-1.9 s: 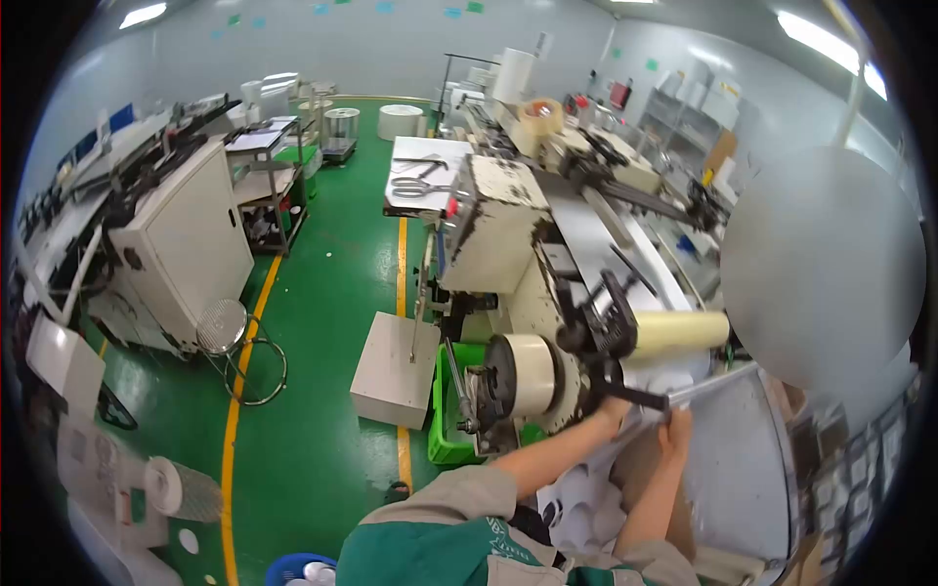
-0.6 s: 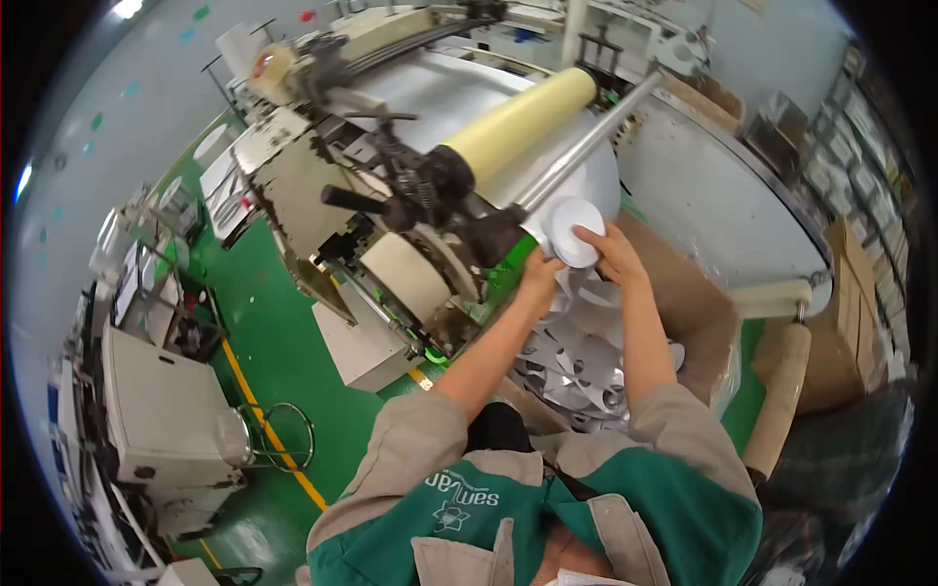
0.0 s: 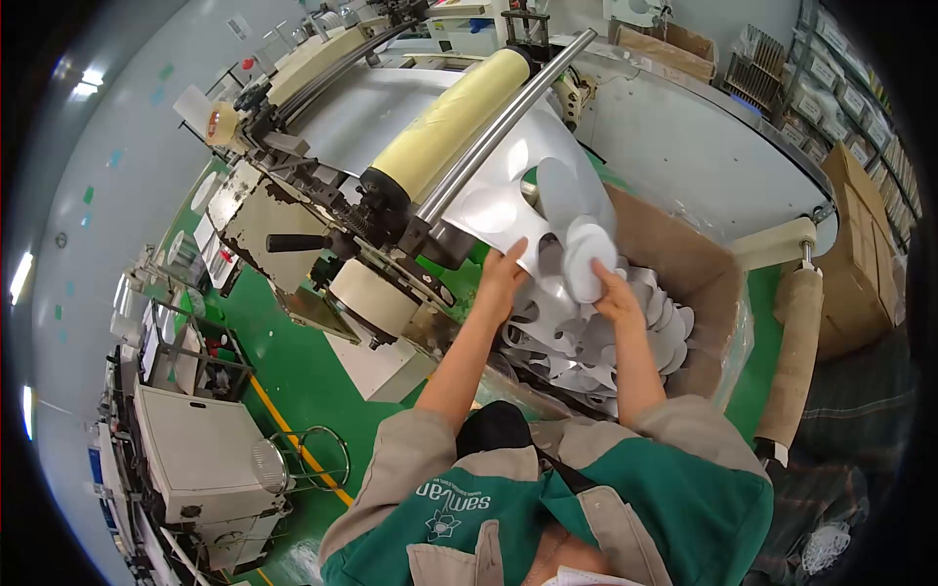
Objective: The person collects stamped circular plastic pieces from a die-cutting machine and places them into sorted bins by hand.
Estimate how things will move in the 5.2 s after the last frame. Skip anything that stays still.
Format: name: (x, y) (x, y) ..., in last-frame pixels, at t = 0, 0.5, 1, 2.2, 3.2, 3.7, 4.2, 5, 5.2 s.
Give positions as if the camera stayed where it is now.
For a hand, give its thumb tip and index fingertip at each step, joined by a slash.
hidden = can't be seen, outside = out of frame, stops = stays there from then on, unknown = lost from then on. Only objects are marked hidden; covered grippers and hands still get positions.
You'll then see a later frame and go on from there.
stack of silver-white discs: (588, 261) (522, 219) (525, 201) (666, 257) (552, 230) (510, 196) (527, 186) (508, 194) (544, 192)
silver die-cut sheet web: (520, 183) (535, 162) (531, 148) (545, 180) (516, 174) (525, 143) (514, 148) (478, 168) (489, 162)
left hand: (515, 238)/(518, 233) (488, 230)/(492, 225) (464, 214)/(470, 208) (516, 222)/(536, 209) (531, 261)/(529, 258) (475, 209)/(481, 203) (475, 208)/(480, 198) (479, 209)/(489, 202) (481, 216)/(497, 215)
right hand: (595, 260)/(588, 254) (533, 219)/(526, 214) (540, 213)/(539, 202) (674, 267)/(669, 261) (570, 238)/(565, 225) (526, 200)/(523, 189) (545, 194)/(539, 185) (509, 184)/(509, 178) (554, 192)/(550, 183)

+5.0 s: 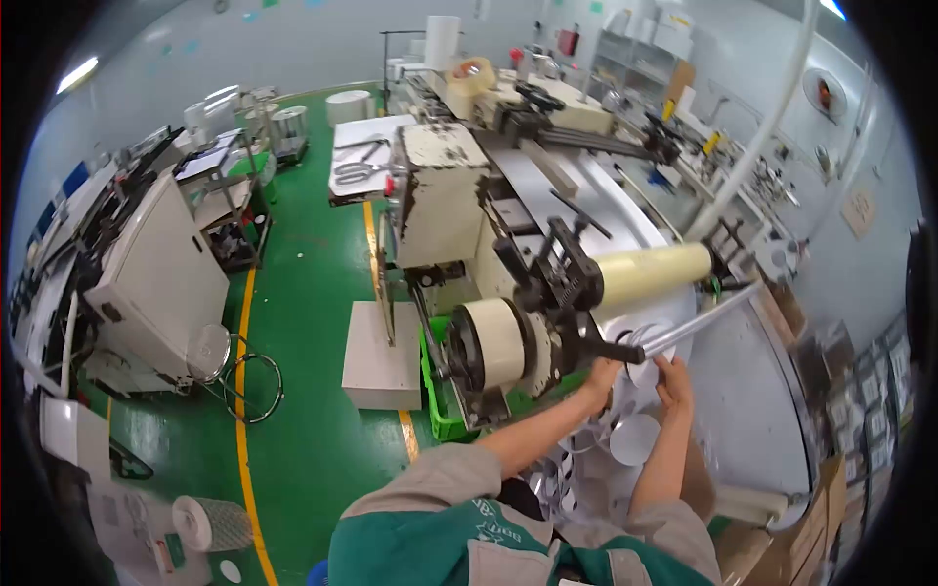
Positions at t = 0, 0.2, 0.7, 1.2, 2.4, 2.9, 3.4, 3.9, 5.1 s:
stack of silver-white discs: (646, 359) (665, 375) (650, 355) (690, 405) (667, 362) (663, 382) (695, 437) (667, 384) (644, 378)
silver die-cut sheet web: (645, 325) (657, 328) (673, 337) (661, 359) (649, 347) (673, 338) (658, 351) (682, 340) (667, 340)
left hand: (623, 353)/(629, 353) (624, 360)/(629, 367) (622, 337)/(630, 330) (608, 335)/(614, 331) (618, 339)/(628, 331) (610, 345)/(612, 341) (624, 356)/(624, 351) (625, 365)/(627, 360) (625, 386)/(631, 383)
right hand: (656, 354)/(653, 347) (674, 381)/(671, 371) (661, 352)/(655, 344) (694, 405)/(688, 393) (678, 363)/(666, 355) (675, 384)/(674, 374) (702, 441)/(701, 435) (674, 397)/(672, 385) (651, 378)/(646, 371)

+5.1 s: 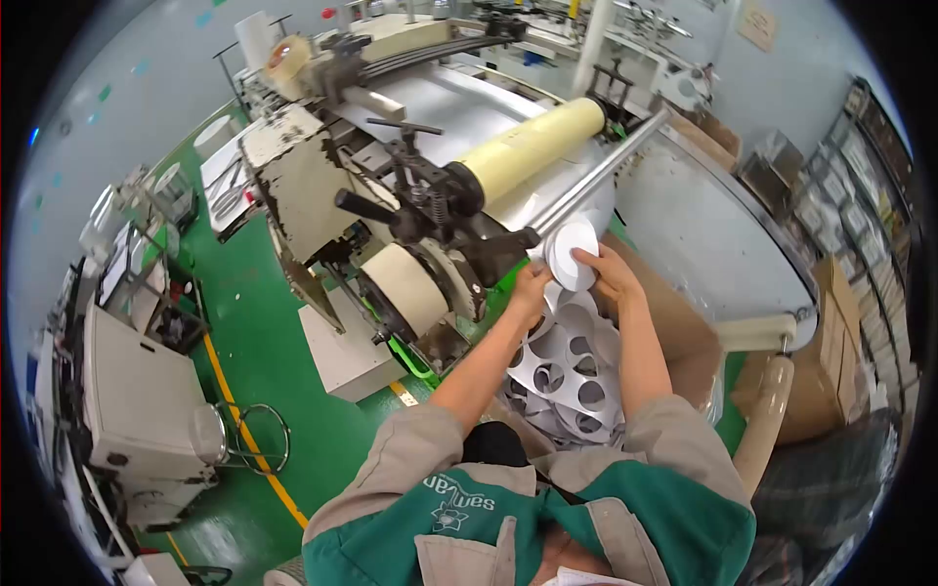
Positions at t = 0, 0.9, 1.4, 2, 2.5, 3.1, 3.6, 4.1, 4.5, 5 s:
stack of silver-white discs: (573, 252) (658, 318) (624, 282) (609, 253) (571, 247) (605, 254) (582, 251) (597, 306) (592, 246) (644, 305)
silver die-cut sheet web: (579, 205) (574, 230) (575, 217) (567, 215) (549, 200) (567, 201) (585, 207) (572, 226) (570, 219) (570, 229)
left hand: (556, 269)/(563, 263) (532, 229)/(533, 222) (527, 233)/(532, 233) (526, 232)/(536, 232) (540, 253)/(549, 258) (527, 226)/(530, 229) (543, 254)/(546, 252) (559, 277)/(561, 280) (533, 243)/(531, 243) (535, 240)/(533, 237)
right hand: (578, 250)/(574, 245) (665, 318)/(650, 313) (629, 285)/(622, 274) (621, 260)/(611, 250) (575, 248)/(570, 238) (611, 259)/(609, 244) (585, 247)/(580, 240) (607, 306)/(599, 294) (606, 250)/(598, 238) (650, 306)/(640, 298)

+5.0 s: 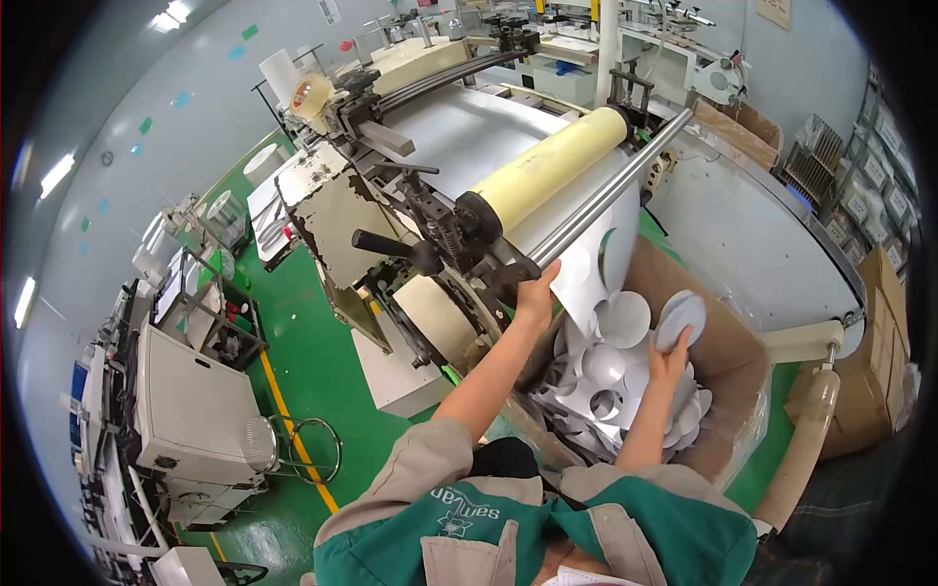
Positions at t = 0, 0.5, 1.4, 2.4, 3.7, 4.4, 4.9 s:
stack of silver-white discs: (680, 322) (600, 279) (658, 302) (623, 263) (657, 293) (600, 271) (647, 265)
silver die-cut sheet web: (594, 249) (596, 229) (602, 235) (587, 243) (561, 237) (597, 219) (595, 243)
left hand: (557, 263)/(557, 259) (556, 269)/(563, 267) (532, 247)/(535, 241) (539, 252)/(542, 245) (534, 246)/(541, 255) (577, 290)/(583, 292) (541, 246)/(545, 245)
right hand: (685, 323)/(676, 314) (613, 282)/(607, 270) (666, 299)/(660, 287) (632, 263)/(627, 255) (664, 291)/(652, 281) (604, 265)/(601, 259) (655, 268)/(650, 257)

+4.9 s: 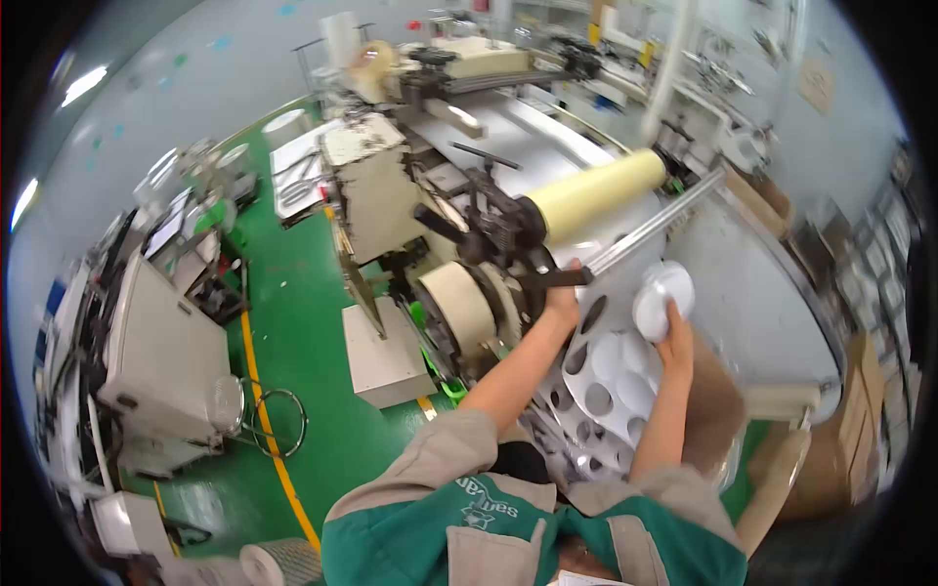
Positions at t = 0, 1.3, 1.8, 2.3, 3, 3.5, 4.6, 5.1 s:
stack of silver-white discs: (664, 300) (617, 299) (651, 338) (643, 344) (632, 324) (620, 302) (653, 327) (654, 357)
silver die-cut sheet web: (623, 271) (628, 255) (634, 274) (645, 275) (645, 261) (639, 251) (631, 256) (631, 261)
left hand: (574, 262)/(576, 263) (594, 312)/(593, 312) (588, 278)/(592, 274) (579, 279)/(586, 280) (578, 281)/(581, 279) (572, 274)/(575, 271) (587, 286)/(587, 282) (586, 277)/(589, 278)
right hand: (672, 304)/(667, 293) (624, 292)/(624, 284) (662, 339)/(656, 329) (656, 341)/(644, 330) (645, 326)/(633, 316) (633, 301)/(626, 297) (663, 332)/(656, 320) (663, 357)/(652, 345)

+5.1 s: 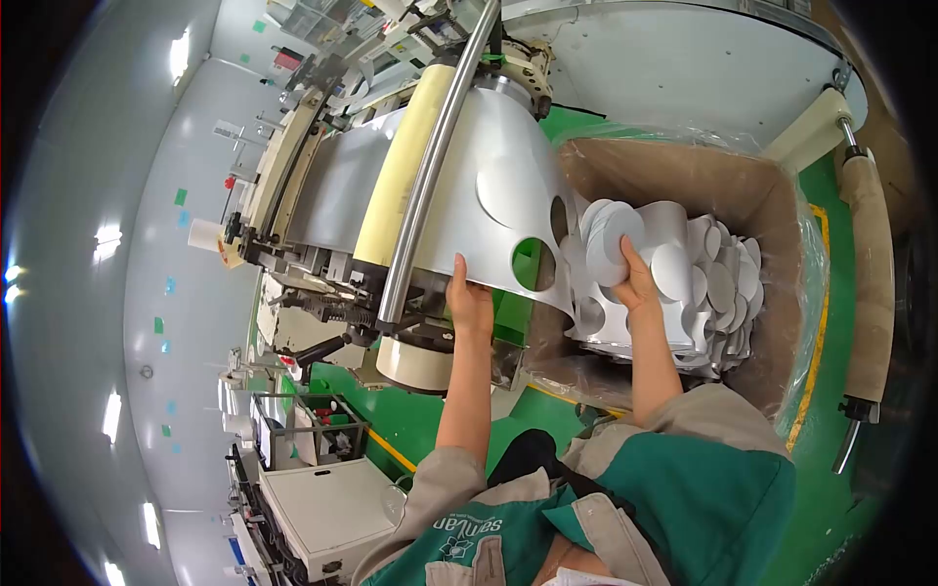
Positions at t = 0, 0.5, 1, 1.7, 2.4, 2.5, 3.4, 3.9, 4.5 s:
stack of silver-white discs: (613, 243) (525, 239) (498, 237) (609, 231) (592, 219) (536, 224) (643, 265) (533, 257) (510, 258)
silver die-cut sheet web: (491, 190) (493, 171) (494, 164) (499, 190) (491, 196) (483, 186) (519, 196) (522, 181) (509, 178)
left hand: (458, 257)/(472, 246) (455, 258)/(473, 243) (457, 260)/(469, 245) (451, 257)/(461, 243) (434, 259)/(435, 246) (457, 256)/(459, 244) (460, 261)/(472, 250) (478, 269)/(488, 255) (476, 268)/(490, 254)
right hand: (617, 237)/(603, 230) (545, 229)/(536, 220) (507, 231)/(507, 220) (620, 231)/(609, 222) (591, 219)/(587, 207) (540, 224)/(540, 207) (646, 260)/(633, 250) (547, 251)/(537, 239) (513, 256)/(510, 232)

